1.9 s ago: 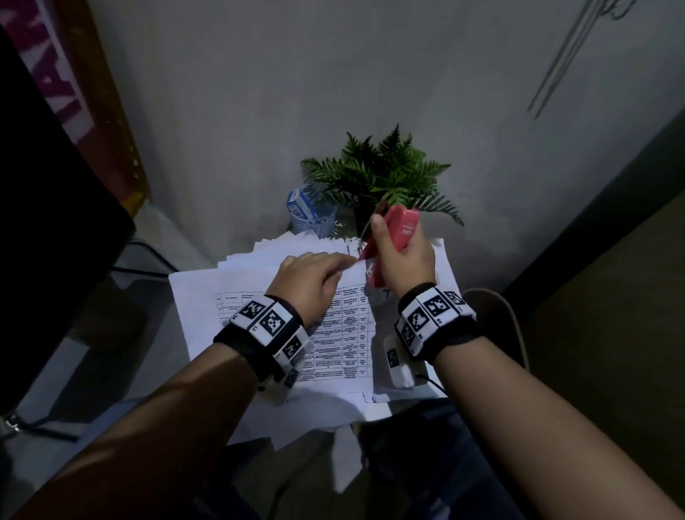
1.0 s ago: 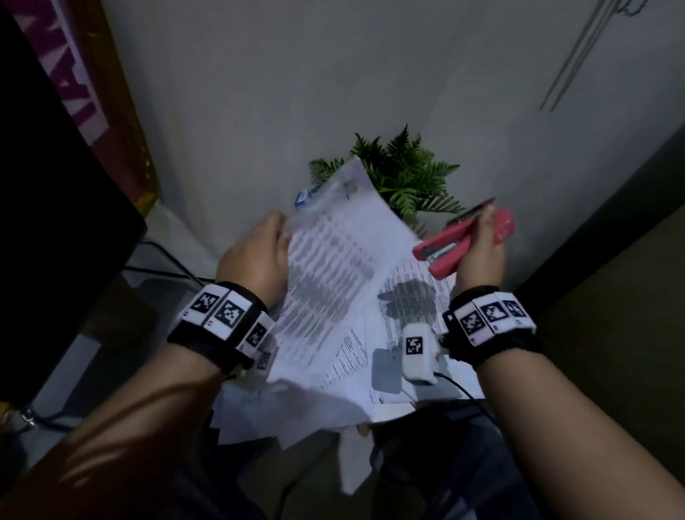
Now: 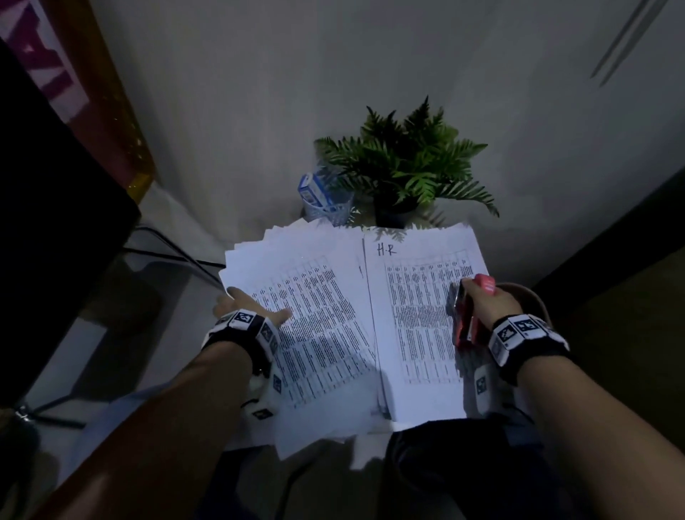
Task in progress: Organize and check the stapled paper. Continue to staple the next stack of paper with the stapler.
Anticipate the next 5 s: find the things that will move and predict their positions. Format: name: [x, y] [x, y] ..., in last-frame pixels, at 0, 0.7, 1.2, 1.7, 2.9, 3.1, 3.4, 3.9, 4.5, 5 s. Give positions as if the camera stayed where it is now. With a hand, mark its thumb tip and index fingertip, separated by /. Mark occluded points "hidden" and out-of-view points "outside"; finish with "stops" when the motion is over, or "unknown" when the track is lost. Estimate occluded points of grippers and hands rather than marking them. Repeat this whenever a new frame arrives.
red stapler: [471, 311] [406, 327] [383, 304] [423, 267] [340, 284] [338, 284] [337, 282] [338, 281] [338, 288] [318, 295]
set of printed sheets with tables: [310, 335] [312, 335] [281, 347] [334, 363] [343, 376] [343, 376] [343, 375] [347, 373] [347, 374] [332, 379]
left hand: [291, 310]/[227, 289] [249, 285]/[239, 285] [216, 273]/[214, 277] [253, 297]/[231, 287] [317, 324]/[324, 282] [315, 323]/[324, 282] [316, 324]/[325, 284] [315, 325]/[324, 283] [294, 328]/[299, 296] [291, 329]/[301, 299]
right hand: [464, 278]/[469, 301] [388, 293]/[397, 314] [374, 265]/[366, 275] [411, 213]/[403, 245] [333, 290]/[348, 279] [331, 288]/[344, 278] [331, 284]/[343, 275] [332, 283]/[346, 275] [334, 291]/[345, 282] [311, 299]/[324, 290]

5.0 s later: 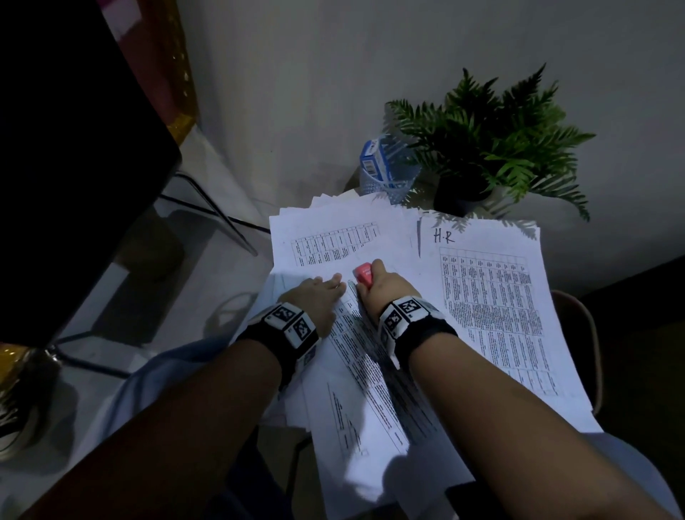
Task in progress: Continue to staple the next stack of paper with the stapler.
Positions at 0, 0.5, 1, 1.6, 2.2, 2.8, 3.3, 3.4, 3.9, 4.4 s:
red stapler: [365, 278] [366, 273] [368, 273] [453, 267] [471, 298] stops
set of printed sheets with tables: [375, 370] [374, 371] [377, 370] [392, 363] [376, 374] [390, 361] [398, 355] [404, 347] [400, 378] [401, 408]
left hand: [334, 310]/[347, 279] [332, 316]/[353, 277] [333, 314]/[353, 278] [330, 316]/[350, 281] [336, 310]/[352, 279] [336, 293]/[326, 261] [335, 282]/[335, 260] [340, 278]/[348, 266] [376, 330]/[395, 304] [401, 335]/[409, 338]
right hand: [359, 281]/[372, 273] [359, 277]/[372, 268] [361, 277]/[376, 268] [442, 264]/[462, 254] [361, 257]/[360, 257] [531, 258]/[529, 265] [648, 278]/[648, 289] [629, 273]/[628, 283] [414, 291]/[414, 298] [415, 320]/[416, 342]

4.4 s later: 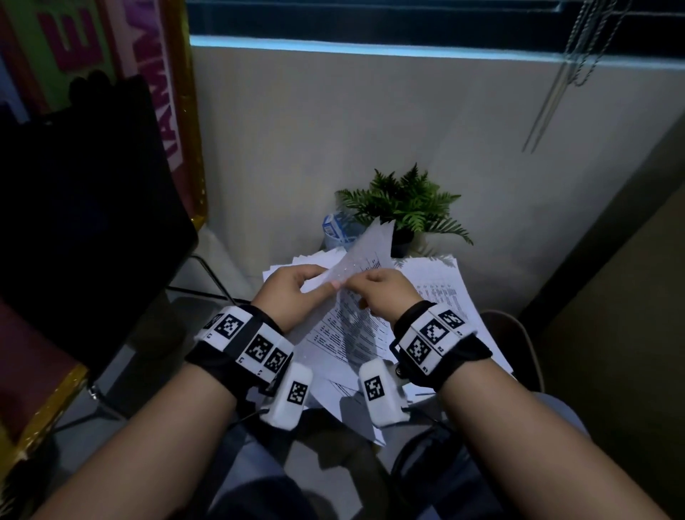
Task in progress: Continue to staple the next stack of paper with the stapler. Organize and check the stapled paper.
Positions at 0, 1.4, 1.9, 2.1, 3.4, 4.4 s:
set of printed sheets with tables: [345, 327] [350, 280] [341, 258] [343, 224] [343, 280] [328, 326]
left hand: [337, 284]/[340, 282] [328, 221]/[320, 228] [298, 238]/[273, 212] [285, 211]/[275, 201] [277, 279]/[232, 252] [333, 264]/[340, 256]
right hand: [346, 280]/[346, 289] [396, 261]/[407, 223] [400, 219]/[408, 218] [396, 214]/[398, 214] [420, 264]/[424, 263] [380, 290]/[381, 285]

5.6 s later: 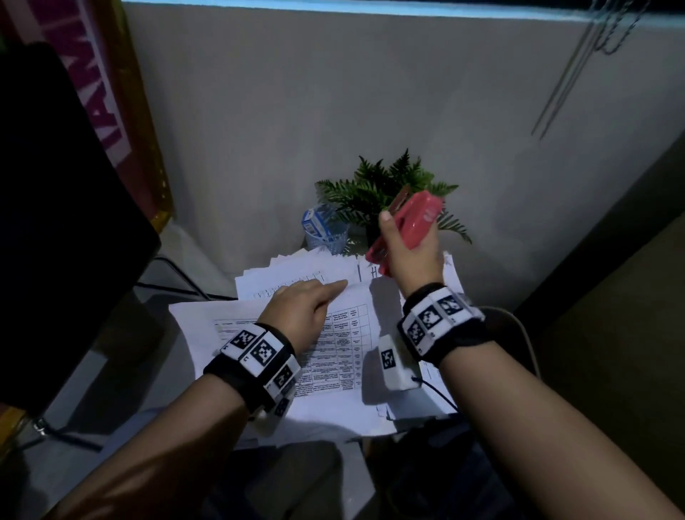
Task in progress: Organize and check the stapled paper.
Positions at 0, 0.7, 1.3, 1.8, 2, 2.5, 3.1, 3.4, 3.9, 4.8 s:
red stapler: [408, 227] [386, 263] [393, 326] [444, 319] [453, 311] [449, 308] [389, 312] [370, 307] [385, 299] [332, 305]
set of printed sheets with tables: [305, 348] [303, 364] [317, 252] [401, 347] [422, 330] stops
set of printed sheets marked HR: [294, 279] [294, 279] [294, 279] [294, 279] [294, 279] [313, 315] [288, 310] [274, 331] [317, 372] [317, 352]
left hand: [323, 297]/[345, 276] [331, 299]/[348, 275] [234, 219]/[229, 201] [276, 309]/[274, 316] [269, 324]/[252, 322] [276, 326]/[245, 321] [243, 301]/[238, 304] [227, 291]/[216, 289] [263, 352]/[240, 335] [314, 337]/[317, 308]
right hand: [383, 213]/[399, 214] [371, 236]/[377, 250] [384, 283]/[376, 277] [428, 291]/[436, 318] [442, 292]/[453, 316] [437, 291]/[448, 316] [378, 293]/[384, 307] [368, 274]/[364, 295] [375, 261]/[380, 289] [337, 318]/[347, 306]

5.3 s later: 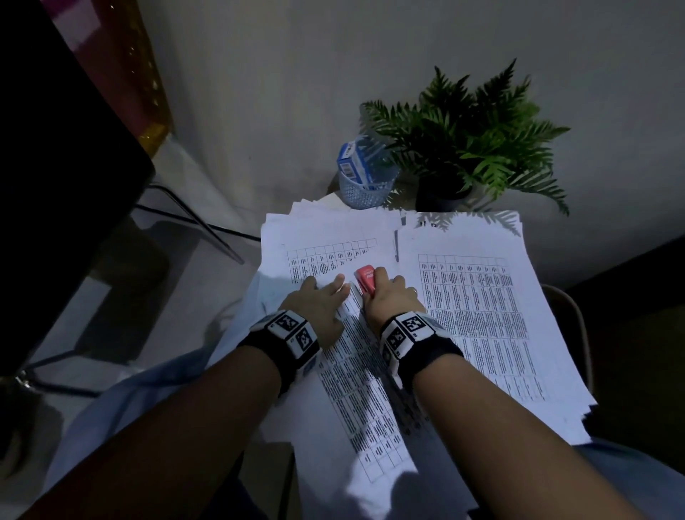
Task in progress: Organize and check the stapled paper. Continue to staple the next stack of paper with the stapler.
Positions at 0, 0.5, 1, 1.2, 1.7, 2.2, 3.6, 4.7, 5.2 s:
red stapler: [366, 283] [368, 282] [366, 289] [354, 305] [334, 300] [332, 295] [519, 364] stops
set of printed sheets marked HR: [362, 386] [365, 384] [364, 384] [358, 387] [354, 390] [353, 389] [358, 371] [388, 408] [435, 358]
left hand: [341, 316]/[352, 279] [341, 316]/[352, 280] [313, 321]/[321, 286] [316, 322]/[319, 288] [315, 321]/[320, 293] [315, 323]/[320, 294] [306, 307]/[316, 288] [356, 290]/[350, 303] [348, 257]/[354, 270]
right hand: [367, 290]/[378, 276] [365, 288]/[379, 277] [364, 296]/[378, 286] [350, 312]/[365, 300] [333, 305]/[347, 295] [333, 301]/[346, 289] [381, 271]/[382, 273] [482, 268]/[483, 283] outside/[682, 284]

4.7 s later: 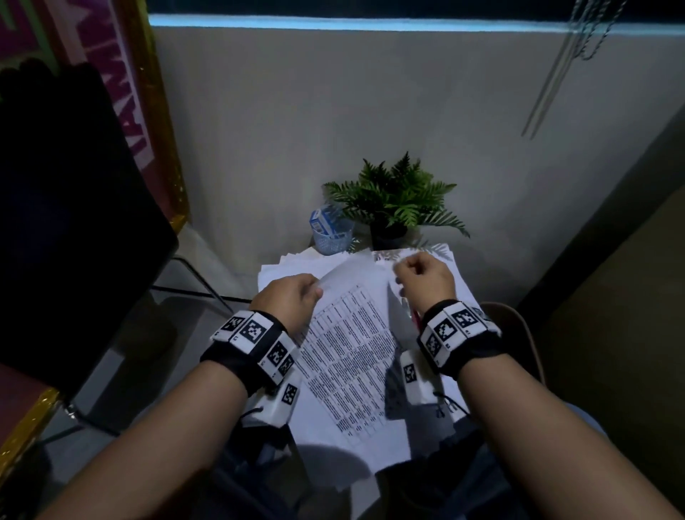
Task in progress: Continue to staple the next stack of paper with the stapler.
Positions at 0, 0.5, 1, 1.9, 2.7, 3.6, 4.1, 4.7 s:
set of printed sheets marked HR: [348, 359] [372, 321] [384, 308] [392, 292] [399, 290] [357, 280] [356, 274] [343, 275]
left hand: [319, 284]/[317, 295] [312, 265]/[317, 273] [333, 269]/[337, 274] [338, 290]/[345, 287] [348, 284]/[351, 284] [299, 226]/[307, 222] [308, 211]/[272, 181] [295, 271]/[282, 256]
right hand: [398, 265]/[398, 272] [547, 263]/[541, 267] [357, 299]/[359, 303] [348, 295]/[349, 303] [352, 282]/[353, 289] [486, 253]/[482, 236] [395, 241]/[401, 232] [387, 245]/[407, 226]

